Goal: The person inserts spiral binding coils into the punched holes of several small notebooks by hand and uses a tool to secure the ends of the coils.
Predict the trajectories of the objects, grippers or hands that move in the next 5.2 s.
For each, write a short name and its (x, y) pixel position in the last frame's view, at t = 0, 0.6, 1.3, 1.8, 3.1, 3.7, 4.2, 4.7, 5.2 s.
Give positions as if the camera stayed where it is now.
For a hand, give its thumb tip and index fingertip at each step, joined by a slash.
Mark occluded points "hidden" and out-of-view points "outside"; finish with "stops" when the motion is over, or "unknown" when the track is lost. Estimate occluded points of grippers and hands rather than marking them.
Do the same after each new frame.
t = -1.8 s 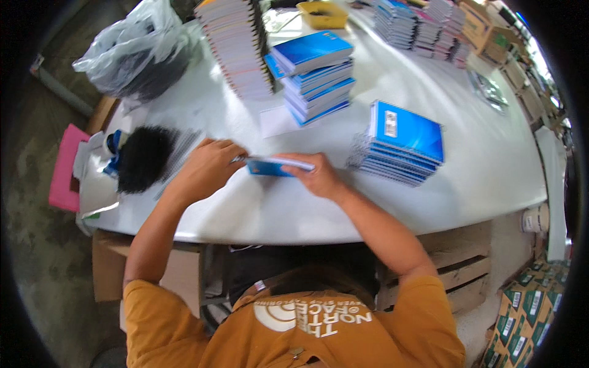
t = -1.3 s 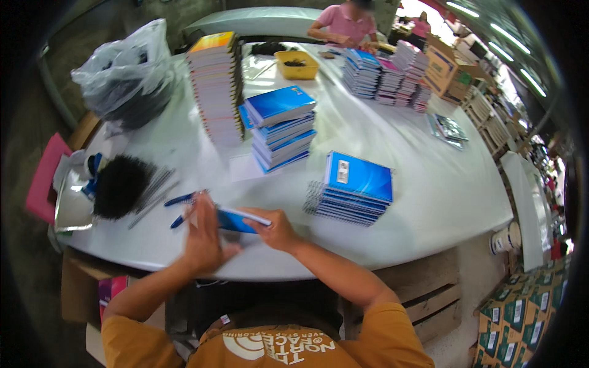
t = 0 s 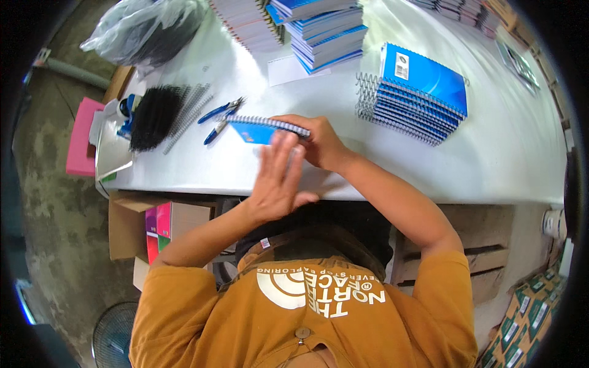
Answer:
small blue notebook: (263, 132) (291, 133) (407, 36) (430, 72) stops
small blue notebook: (308, 4) (308, 4) (308, 4) (308, 4) (308, 4) (308, 4) (308, 4) outside outside
black spiral binding coil: (262, 122) (273, 126) (441, 25) (445, 64) (439, 59) stops
left hand: (315, 194)/(295, 143) (301, 136)/(303, 124) (370, 47)/outside (465, 103)/(464, 82) (278, 252)/(278, 244) (283, 225)/(283, 215) (220, 153)/(241, 117) (298, 11)/outside (282, 6)/(284, 12)
right hand: (283, 136)/(272, 120) (284, 138)/(281, 130) (485, 85)/(477, 67) (497, 113)/(486, 92) (468, 131)/(468, 112) (466, 130)/(468, 110) (465, 131)/(471, 110) (450, 127)/(478, 116) (301, 104)/(330, 58)

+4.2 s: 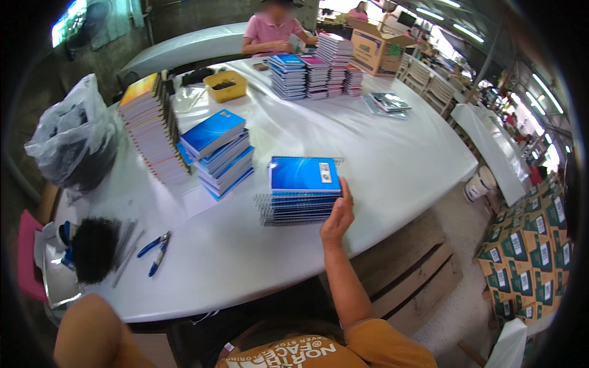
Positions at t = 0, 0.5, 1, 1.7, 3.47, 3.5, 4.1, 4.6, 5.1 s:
small blue notebook: (213, 131) (210, 130) (207, 130) (216, 243) (188, 250) (188, 250) (185, 252) (191, 248) (192, 250)
left hand: (177, 286)/(183, 257) (194, 146)/(191, 134) (188, 157)/(189, 159) (191, 261)/(185, 249) (139, 258)/(140, 255) (142, 259)/(143, 259) (144, 266)/(148, 263) (150, 258)/(157, 269) (153, 250)/(154, 261)
right hand: (341, 199)/(342, 181) (327, 204)/(346, 184) (217, 233)/(229, 196) (204, 255)/(200, 243) (195, 257)/(183, 247) (194, 257)/(184, 247) (190, 257)/(181, 247) (197, 248)/(190, 238) (200, 249)/(192, 240)

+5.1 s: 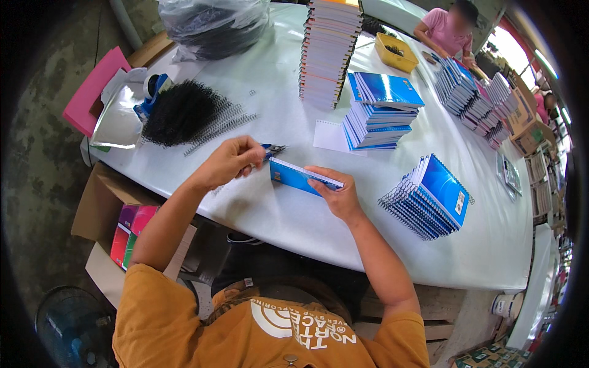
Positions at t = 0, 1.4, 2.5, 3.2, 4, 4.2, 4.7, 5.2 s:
small blue notebook: (302, 178) (295, 213) (283, 187) (458, 197) (442, 188) stops
small blue notebook: (389, 90) (389, 90) (389, 90) (389, 90) (389, 90) (389, 90) (388, 90) (385, 136)
black spiral binding coil: (239, 173) (248, 188) (273, 182) (458, 192) (452, 178) stops
left hand: (260, 151)/(253, 162) (300, 238)/(274, 181) (307, 202)/(312, 194) (443, 181)/(454, 157) (407, 162)/(396, 162) (405, 165)/(398, 156) (374, 99)/(377, 84) (356, 172)/(364, 157)
right hand: (311, 182)/(308, 168) (292, 212)/(285, 189) (293, 199)/(303, 164) (456, 213)/(478, 205) (455, 208)/(461, 203) (451, 207)/(458, 204) (425, 224)/(444, 218) (351, 189)/(368, 160)

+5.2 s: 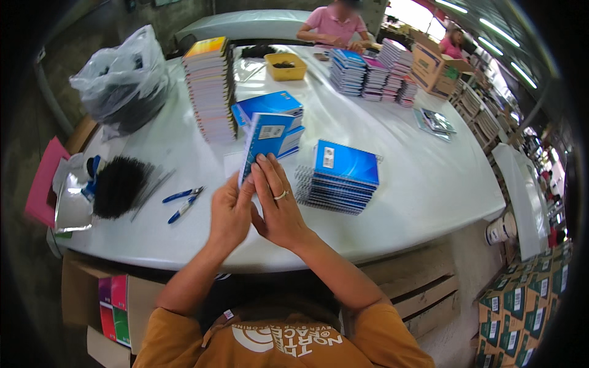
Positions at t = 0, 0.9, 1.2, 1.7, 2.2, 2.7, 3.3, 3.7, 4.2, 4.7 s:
small blue notebook: (264, 144) (237, 204) (236, 209) (235, 206) (249, 204) (247, 204) (245, 209) (238, 220) (245, 250) (242, 247)
black spiral binding coil: hidden hidden hidden hidden (191, 201) (195, 205) (198, 202) (191, 207) (206, 236) (219, 233)
left hand: (254, 182)/(258, 168) (152, 186)/(143, 178) (148, 178)/(144, 170) (209, 204)/(210, 191) (207, 194)/(206, 202) (208, 195)/(207, 199) (210, 212)/(212, 192) (231, 232)/(207, 194) (234, 252)/(190, 208) (262, 288)/(241, 240)
right hand: (257, 198)/(253, 168) (245, 209)/(239, 198) (243, 213)/(236, 202) (240, 212)/(232, 198) (253, 207)/(249, 195) (252, 205)/(247, 194) (252, 212)/(245, 200) (247, 222)/(240, 210) (248, 254)/(236, 240) (248, 254)/(242, 227)

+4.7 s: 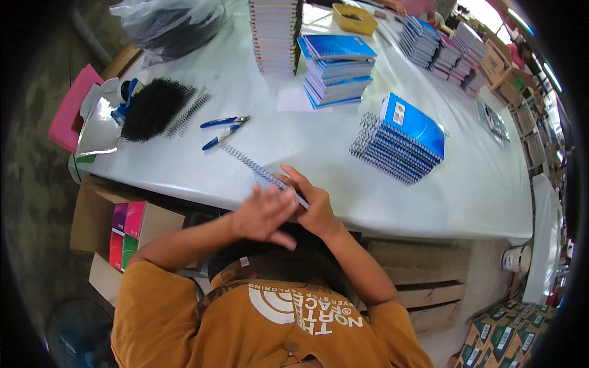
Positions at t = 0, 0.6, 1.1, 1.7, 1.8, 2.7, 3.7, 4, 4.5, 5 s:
small blue notebook: (281, 188) (283, 169) (281, 164) (300, 183) (306, 183) (411, 120) (417, 122) stops
small blue notebook: (339, 46) (339, 46) (339, 46) (339, 46) (339, 46) (339, 46) (287, 114) (307, 131) (283, 153) (287, 152)
black spiral binding coil: (257, 167) (275, 162) (275, 156) (297, 171) (303, 171) (422, 107) stops
left hand: (290, 238)/(282, 180) (310, 185)/(314, 171) (307, 181)/(313, 174) (334, 184)/(330, 173) (340, 184)/(342, 169) (388, 106)/(381, 109) (263, 126)/(257, 119) (279, 159)/(285, 152) (259, 164)/(262, 141) (193, 98)/(190, 94)
right hand: (285, 197)/(286, 164) (294, 181)/(307, 145) (295, 181)/(307, 147) (308, 185)/(326, 152) (318, 184)/(337, 152) (444, 141)/(441, 136) (297, 174)/(321, 137) (275, 159)/(286, 127) (296, 162)/(295, 146) (296, 159)/(294, 143)

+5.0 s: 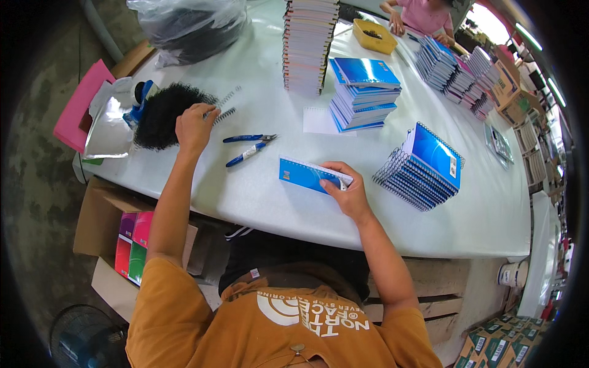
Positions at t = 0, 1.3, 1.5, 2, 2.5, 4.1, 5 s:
small blue notebook: (313, 176) (309, 180) (308, 180) (294, 202) (294, 207) (272, 211) (298, 207)
black spiral binding coil: (216, 108) (250, 155) (256, 157) (252, 176) (260, 183) (270, 203) (299, 195)
left hand: (216, 110)/(212, 105) (270, 167)/(272, 150) (276, 170)/(283, 149) (285, 206)/(248, 155) (294, 251)/(276, 201) (283, 222)/(238, 161) (325, 187)/(304, 147)
right hand: (321, 183)/(321, 168) (319, 187)/(313, 170) (318, 189)/(312, 172) (303, 208)/(296, 188) (303, 216)/(299, 197) (278, 219)/(275, 199) (297, 213)/(293, 198)

